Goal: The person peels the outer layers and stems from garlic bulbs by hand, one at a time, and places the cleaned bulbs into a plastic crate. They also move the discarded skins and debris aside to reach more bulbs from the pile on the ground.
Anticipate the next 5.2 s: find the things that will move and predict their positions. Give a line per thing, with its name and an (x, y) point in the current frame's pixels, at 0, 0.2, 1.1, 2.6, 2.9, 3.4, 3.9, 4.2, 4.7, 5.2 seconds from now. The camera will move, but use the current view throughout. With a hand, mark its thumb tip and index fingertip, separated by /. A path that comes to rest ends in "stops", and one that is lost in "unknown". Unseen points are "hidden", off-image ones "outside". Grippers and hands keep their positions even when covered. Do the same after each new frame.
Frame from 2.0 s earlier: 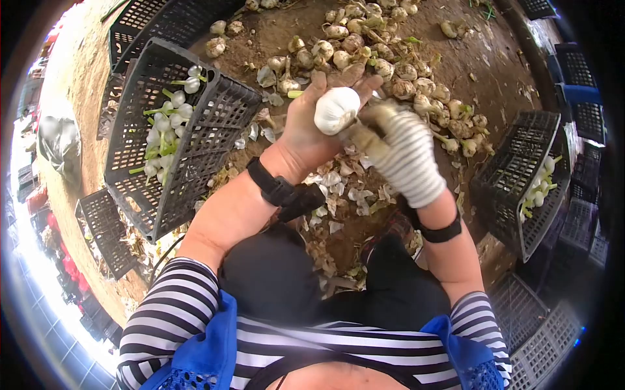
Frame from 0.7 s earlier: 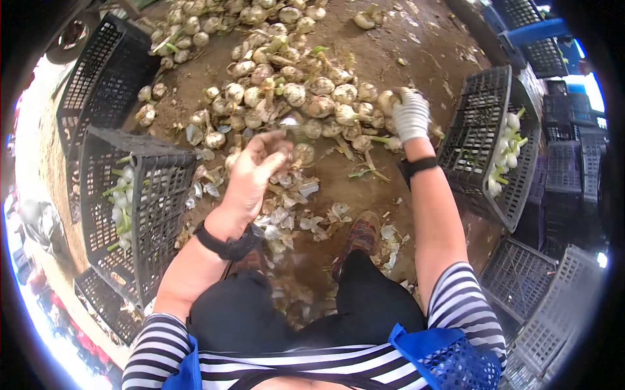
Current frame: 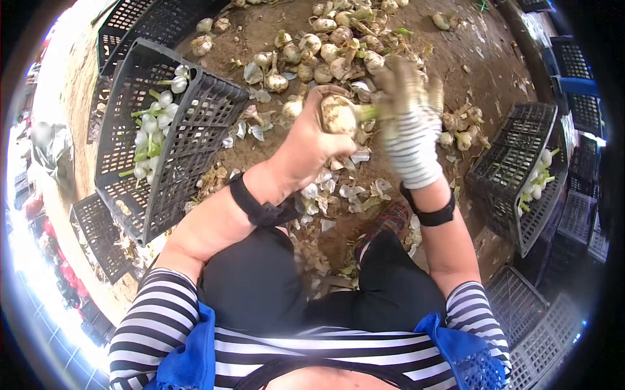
garlic bulb: (339, 116) (338, 118) (336, 104) (334, 107) (519, 122) hidden hidden hidden hidden hidden
garlic bulb: hidden hidden hidden hidden hidden (465, 103) (338, 118) (317, 114) (321, 129) (333, 118)
left hand: (357, 145)/(348, 96) (355, 146)/(349, 95) (306, 77)/(350, 92) (313, 92)/(328, 78) (337, 95)/(323, 58) (375, 107)/(363, 83) (354, 151)/(350, 95) (334, 143)/(318, 90) (318, 108)/(331, 112) (331, 115)/(326, 99)
right hand: (377, 96)/(395, 56) (358, 131)/(347, 86) (376, 102)/(364, 98) (355, 132)/(358, 95) (537, 133)/(522, 116) (470, 108)/(472, 102) (358, 103)/(368, 58) (354, 119)/(349, 72) (343, 137)/(328, 94) (366, 107)/(352, 101)

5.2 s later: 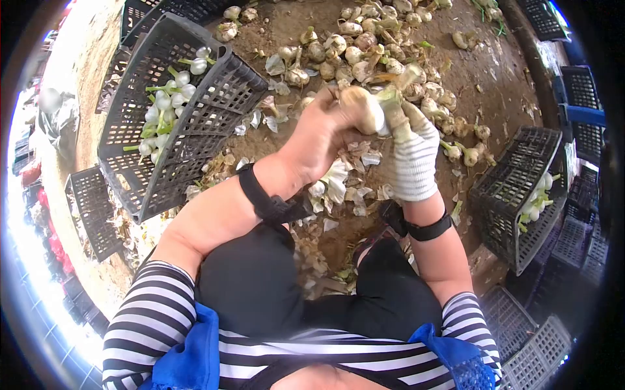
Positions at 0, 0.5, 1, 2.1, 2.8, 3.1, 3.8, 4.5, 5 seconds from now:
garlic bulb: (362, 109) (350, 118) (320, 175) (331, 93) (135, 36) hidden hidden hidden hidden
garlic bulb: hidden hidden hidden hidden (440, 109) (397, 100) (344, 116) (358, 113) (369, 113)
left hand: (365, 104)/(357, 91) (371, 135)/(351, 89) (315, 179)/(351, 159) (316, 82)/(335, 82) (183, 36)/(263, 5) (369, 107)/(357, 84) (352, 138)/(356, 103) (367, 129)/(357, 105) (359, 125)/(357, 103)
right hand: (395, 104)/(380, 97) (378, 131)/(368, 125) (427, 177)/(393, 151) (355, 116)/(355, 87) (435, 107)/(441, 98) (409, 109)/(409, 97) (381, 127)/(380, 84) (390, 117)/(421, 82) (384, 136)/(382, 123)

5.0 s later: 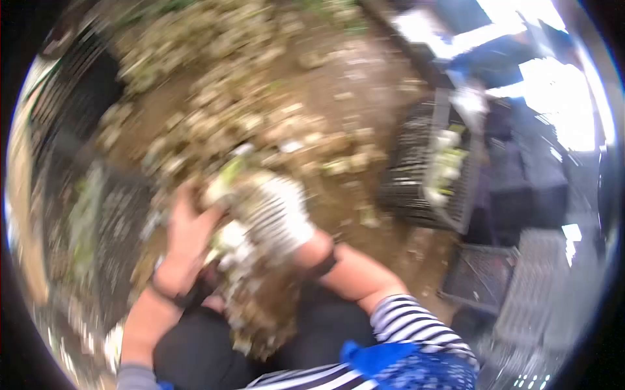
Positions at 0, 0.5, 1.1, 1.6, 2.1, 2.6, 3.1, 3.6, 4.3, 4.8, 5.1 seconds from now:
garlic bulb: (223, 187) (236, 220) (213, 186) (207, 189) (217, 194) (211, 186) (204, 177) (51, 195) hidden hidden hidden
garlic bulb: hidden hidden hidden hidden hidden hidden hidden (271, 172) (220, 193) (207, 202) (213, 209)
left hand: (218, 202)/(212, 182) (235, 231)/(233, 185) (225, 208)/(208, 160) (208, 209)/(211, 167) (216, 215)/(213, 169) (208, 188)/(210, 159) (186, 183)/(198, 159) (66, 207)/(91, 139) (231, 213)/(231, 182) (217, 223)/(212, 182) (229, 222)/(224, 183)
right hand: (242, 202)/(236, 192) (270, 188)/(264, 176) (226, 195)/(233, 175) (253, 175)/(245, 153) (236, 192)/(240, 190) (221, 194)/(226, 174) (277, 144)/(268, 139) (266, 182)/(267, 166) (271, 159)/(259, 142) (233, 199)/(215, 163) (233, 206)/(204, 181)

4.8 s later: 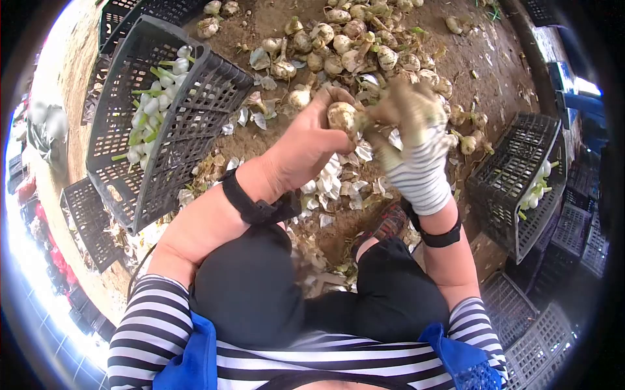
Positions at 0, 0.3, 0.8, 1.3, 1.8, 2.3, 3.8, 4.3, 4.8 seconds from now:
garlic bulb: (343, 118) (345, 129) (365, 115) (368, 110) (355, 132) (354, 111) (365, 134) (364, 136) (384, 140)
left hand: (348, 146)/(354, 98) (357, 150)/(361, 106) (372, 135)/(359, 97) (367, 117)/(355, 94) (358, 133)/(358, 100) (342, 118)/(352, 85) (368, 132)/(375, 114) (357, 128)/(364, 108) (365, 148)/(367, 124)
right hand: (379, 128)/(391, 78) (369, 135)/(356, 93) (398, 114)/(407, 87) (397, 109)/(391, 103) (445, 100)/(445, 85) (403, 100)/(398, 93) (392, 125)/(381, 124) (379, 134)/(375, 124) (393, 126)/(398, 116)

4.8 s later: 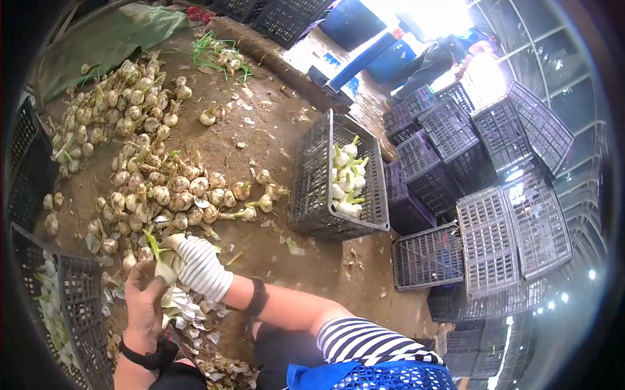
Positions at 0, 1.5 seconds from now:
garlic bulb: (167, 267) outside
left hand: (161, 280)/(154, 264) outside
right hand: (163, 256)/(163, 247) outside

